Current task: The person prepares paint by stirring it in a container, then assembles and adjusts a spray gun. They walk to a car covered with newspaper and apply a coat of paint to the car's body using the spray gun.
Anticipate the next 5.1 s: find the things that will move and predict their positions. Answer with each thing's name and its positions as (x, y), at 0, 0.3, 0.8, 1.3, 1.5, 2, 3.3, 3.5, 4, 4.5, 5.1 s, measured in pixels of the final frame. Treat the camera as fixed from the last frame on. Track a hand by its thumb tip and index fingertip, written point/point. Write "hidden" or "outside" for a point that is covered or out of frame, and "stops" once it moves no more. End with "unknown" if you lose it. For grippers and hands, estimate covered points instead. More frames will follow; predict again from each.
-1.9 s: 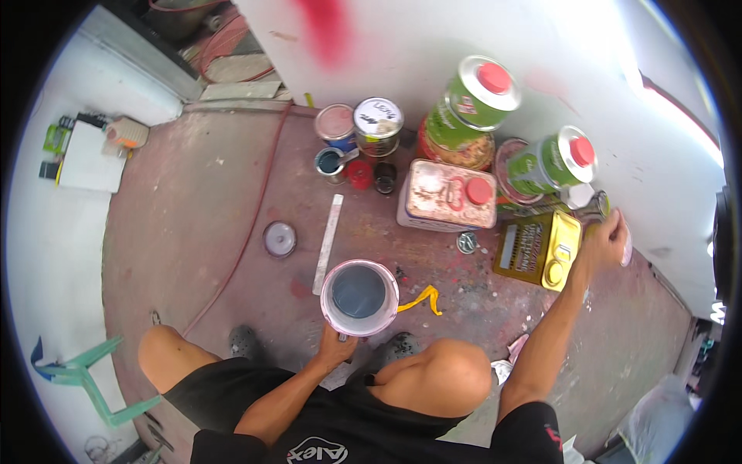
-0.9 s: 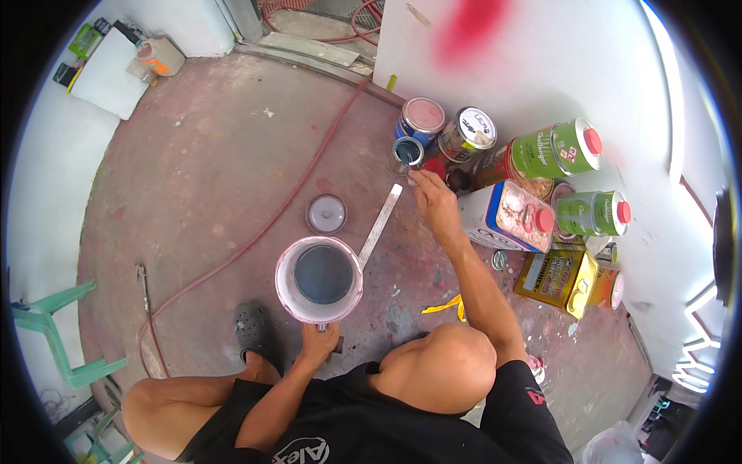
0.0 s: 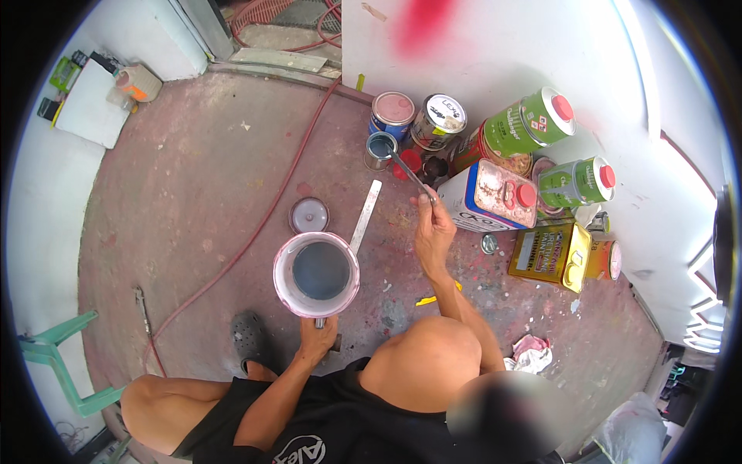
orange spray gun with paint cup: (317, 278) (313, 283) (343, 262) (421, 271) (425, 273) (424, 272) (424, 278) (427, 279) (429, 279) (425, 276) (424, 273)
paint-coated metal stirring stick: (410, 174) (402, 172) (465, 192) (440, 276) (458, 291) (456, 271) (455, 296) (465, 267) (481, 277) (463, 297) (463, 296)
left hand: (333, 299)/(334, 306) (323, 315)/(323, 306) (343, 294)/(339, 281) (394, 292)/(379, 265) (396, 293)/(382, 266) (397, 296)/(385, 269) (398, 302)/(387, 274) (400, 302)/(389, 275) (400, 303)/(388, 276) stops
right hand: (421, 199)/(420, 189) (419, 194)/(412, 191) (514, 222)/(508, 216) (445, 300)/(441, 281) (467, 314)/(466, 294) (468, 300)/(468, 279) (478, 306)/(470, 295) (486, 290)/(479, 277) (499, 293)/(494, 281) (482, 308)/(479, 294) (490, 313)/(485, 297)

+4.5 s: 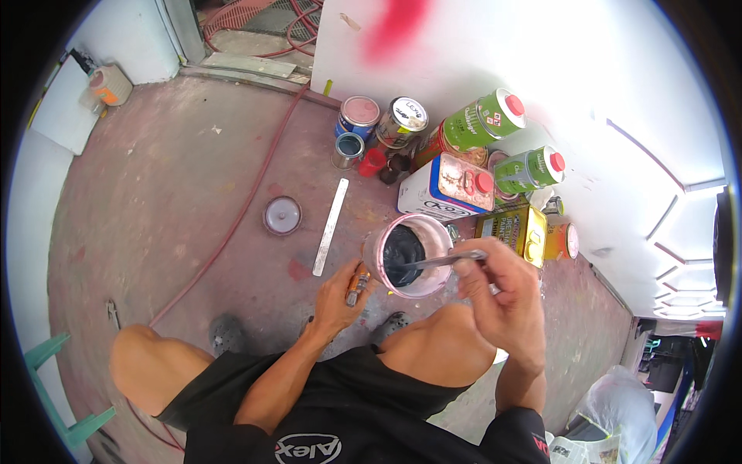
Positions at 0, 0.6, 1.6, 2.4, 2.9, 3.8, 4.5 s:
orange spray gun with paint cup: (397, 259) (395, 256) (368, 244) (253, 247) (237, 251) (259, 232) (271, 255)
paint-coated metal stirring stick: (441, 261) (442, 258) (489, 229) (366, 154) (348, 147) (400, 240) (469, 219)
small open tin of blue-gray paint: (349, 148) (349, 148) (349, 148) (349, 148) (342, 147) (418, 245) (474, 216)
left hand: (375, 284)/(360, 262) (372, 283)/(357, 262) (357, 277)/(351, 264) (281, 268)/(283, 277) (270, 267)/(269, 272) (290, 258)/(290, 265) (302, 280)/(294, 280)
right hand: (461, 261)/(456, 251) (469, 262)/(462, 251) (567, 244)/(551, 225) (377, 144)/(371, 151) (327, 156)/(357, 147) (408, 260)/(432, 241) (465, 218)/(482, 221)

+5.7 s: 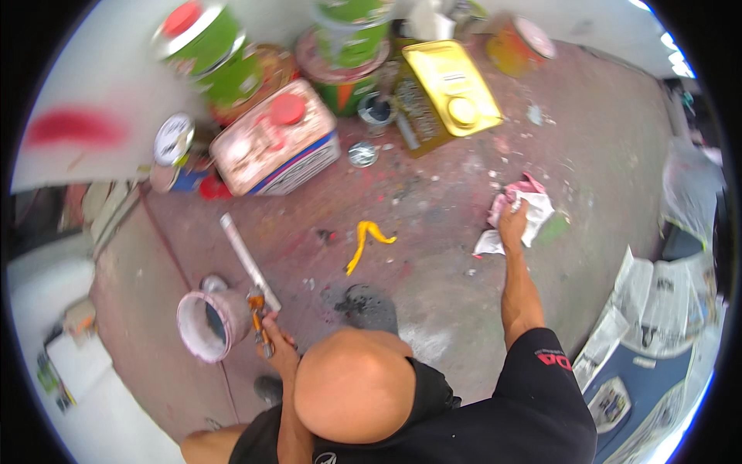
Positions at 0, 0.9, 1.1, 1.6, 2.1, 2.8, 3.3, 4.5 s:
orange spray gun with paint cup: (224, 322) (232, 361) (254, 362) (154, 399) hidden hidden outside outside
round gray cup lid: (215, 285) (217, 288) (204, 291) hidden hidden hidden outside outside
red air hose: (174, 261) (174, 261) (174, 261) (174, 261) (174, 261) (174, 261) (174, 261) outside
metal air blow gun: (220, 424) (220, 424) (220, 424) (220, 424) (220, 424) (220, 424) (220, 424) outside
left hand: (265, 319)/(275, 315) (250, 352)/(252, 345) (261, 359)/(255, 353) (199, 444)/(161, 407) unknown
right hand: (509, 202)/(523, 198) (242, 298)/(204, 285) (218, 308)/(191, 270) unknown

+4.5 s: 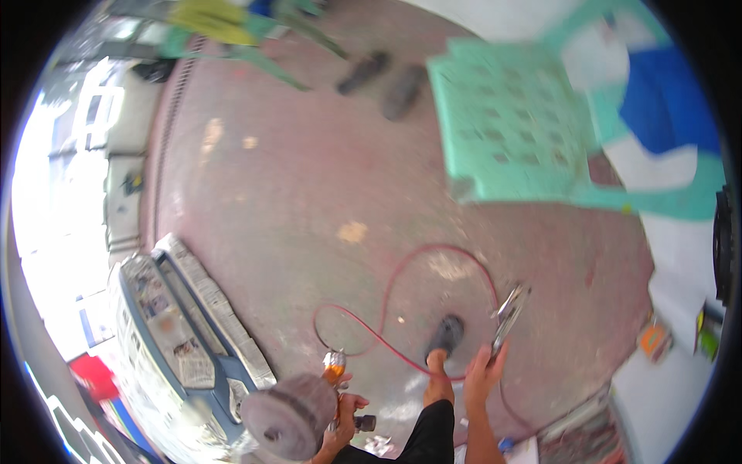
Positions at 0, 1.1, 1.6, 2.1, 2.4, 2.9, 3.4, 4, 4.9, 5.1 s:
orange spray gun with paint cup: (311, 403) (82, 284) (89, 192) (94, 166) (91, 155) (80, 142) (84, 123) (85, 111) (95, 94) (91, 104)
round gray cup lid: (278, 427) (79, 290) (89, 194) (94, 167) (91, 153) (78, 146) (80, 128) (80, 117) (86, 110) (87, 108)
red air hose: (388, 345) (204, 320) (140, 194) (147, 92) (112, 64) (115, 64) (110, 56) (110, 53) (134, 38) (126, 56)
metal air blow gun: (509, 313) (131, 277) (95, 128) (103, 53) hidden (97, 31) (105, 26) (93, 37) hidden hidden
left hand: (344, 395)/(343, 382) (78, 271)/(83, 269) (87, 191)/(91, 188) (93, 167)/(95, 167) (91, 158)/(92, 159) (82, 131)/(85, 132) (86, 115)/(88, 115) (88, 104)/(90, 104) (97, 90)/(99, 91) (94, 98)/(95, 98)
right hand: (481, 346)/(490, 335) (111, 290)/(120, 279) (88, 186)/(92, 183) (97, 70)/(101, 62) unknown

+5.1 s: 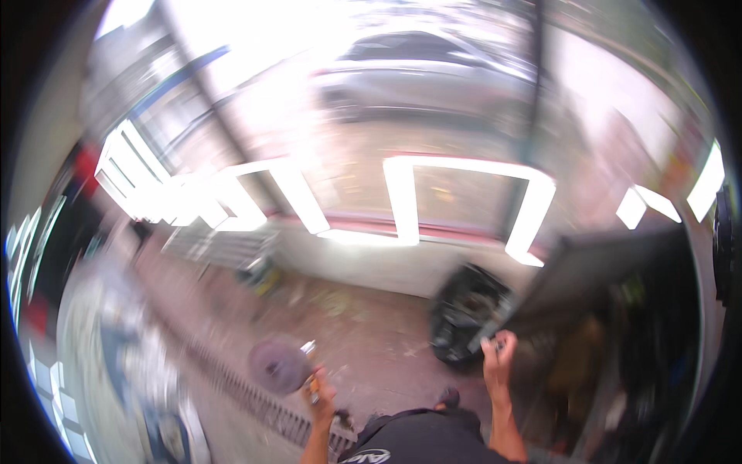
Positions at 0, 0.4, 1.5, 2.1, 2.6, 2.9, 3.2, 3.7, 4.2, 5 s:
orange spray gun with paint cup: (296, 369) (200, 384) (102, 453) (96, 454) (219, 434) (246, 376) (231, 387) (221, 398) (177, 404) (152, 373)
round gray cup lid: (276, 365) (165, 363) hidden hidden (206, 447) (244, 348) (200, 337) (190, 357) (155, 367) (134, 343)
red air hose: (496, 345) (353, 421) (275, 444) (267, 452) (307, 427) (324, 415) outside outside outside outside
left hand: (319, 372)/(323, 369) (213, 389)/(217, 384) (104, 442)/(116, 440) (124, 447)/(107, 438) (237, 411)/(225, 418) (279, 399)/(249, 406) (297, 397)/(301, 391) (283, 403)/(289, 398) (229, 419)/(235, 414) (200, 428)/(203, 427)
right hand: (484, 343)/(496, 337) (325, 384)/(316, 367) (275, 456)/(260, 444) (259, 457)/(256, 460) (251, 436)/(228, 417) (255, 399)/(254, 403) (241, 396)/(256, 402) (232, 407)/(246, 411) (185, 414)/(197, 419) (153, 378)/(163, 383)

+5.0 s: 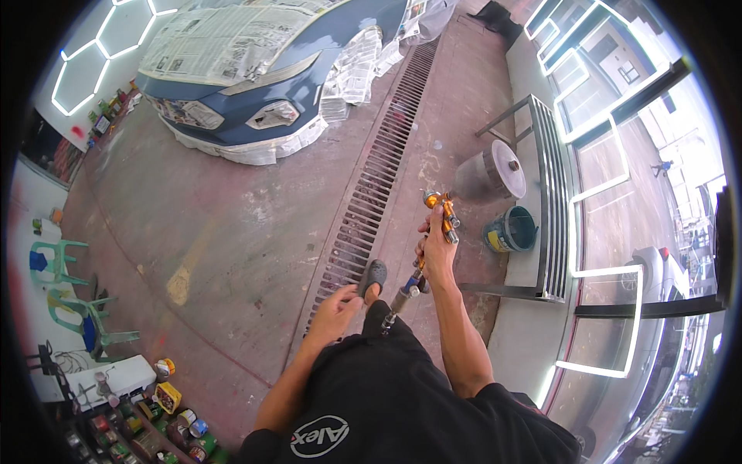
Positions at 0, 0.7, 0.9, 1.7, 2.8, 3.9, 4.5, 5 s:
orange spray gun with paint cup: (450, 202) (478, 151) (473, 143) (443, 143) (434, 179) (442, 148) (472, 124) (479, 129)
round gray cup lid: (508, 169) (513, 133) (509, 127) (459, 141) (421, 216) (371, 155) (428, 67) (436, 73)
red air hose: (197, 336) (226, 233) (223, 214) hidden hidden hidden hidden hidden
left hand: (360, 302)/(356, 287) (302, 319)/(300, 322) (301, 290)/(298, 293) (431, 163)/(428, 140) (439, 175)/(435, 163) (437, 169)/(431, 166) (474, 144)/(469, 152) (482, 147)/(473, 159)
right hand: (442, 209)/(430, 224) (472, 150)/(461, 161) (467, 143)/(457, 155) (415, 135)/(423, 136) (488, 144)/(480, 141) (484, 136)/(484, 135) (507, 140)/(503, 137) (511, 144)/(508, 143)

